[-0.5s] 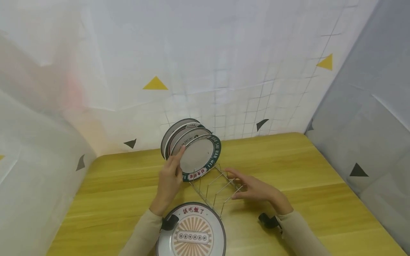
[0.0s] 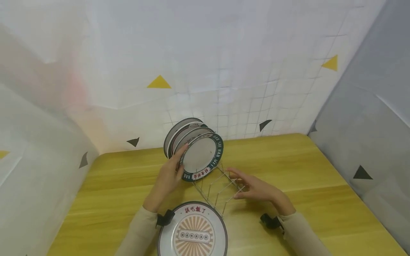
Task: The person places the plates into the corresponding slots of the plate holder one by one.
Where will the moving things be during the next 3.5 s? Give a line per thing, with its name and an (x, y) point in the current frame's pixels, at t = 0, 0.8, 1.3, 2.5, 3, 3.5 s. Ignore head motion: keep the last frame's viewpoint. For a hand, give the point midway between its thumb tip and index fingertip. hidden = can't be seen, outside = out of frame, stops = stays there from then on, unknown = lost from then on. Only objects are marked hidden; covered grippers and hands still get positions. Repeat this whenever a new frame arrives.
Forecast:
white plate with orange sunburst: (193, 236) (193, 236) (193, 236) (195, 229) (203, 223) (213, 168)
left hand: (189, 155) (182, 158) (194, 198) (194, 198) (199, 192) (188, 163)

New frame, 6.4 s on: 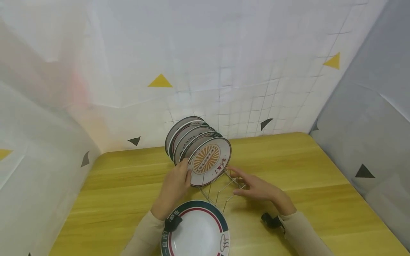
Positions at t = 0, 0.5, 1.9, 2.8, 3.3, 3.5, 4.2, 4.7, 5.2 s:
plate with teal rim and red ring: (195, 235) (195, 235) (196, 235) (215, 176) (196, 144) (201, 147) (218, 162) (219, 165) (216, 167)
left hand: (195, 167) (197, 167) (191, 210) (188, 170) (177, 149) (182, 152) (201, 163) (207, 165) (205, 166)

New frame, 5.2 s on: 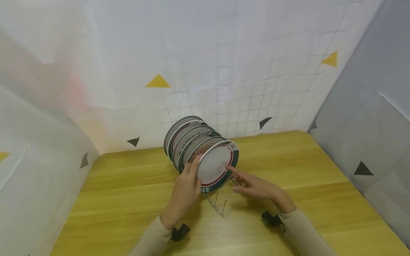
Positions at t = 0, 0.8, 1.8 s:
left hand: (203, 166) (199, 178) unknown

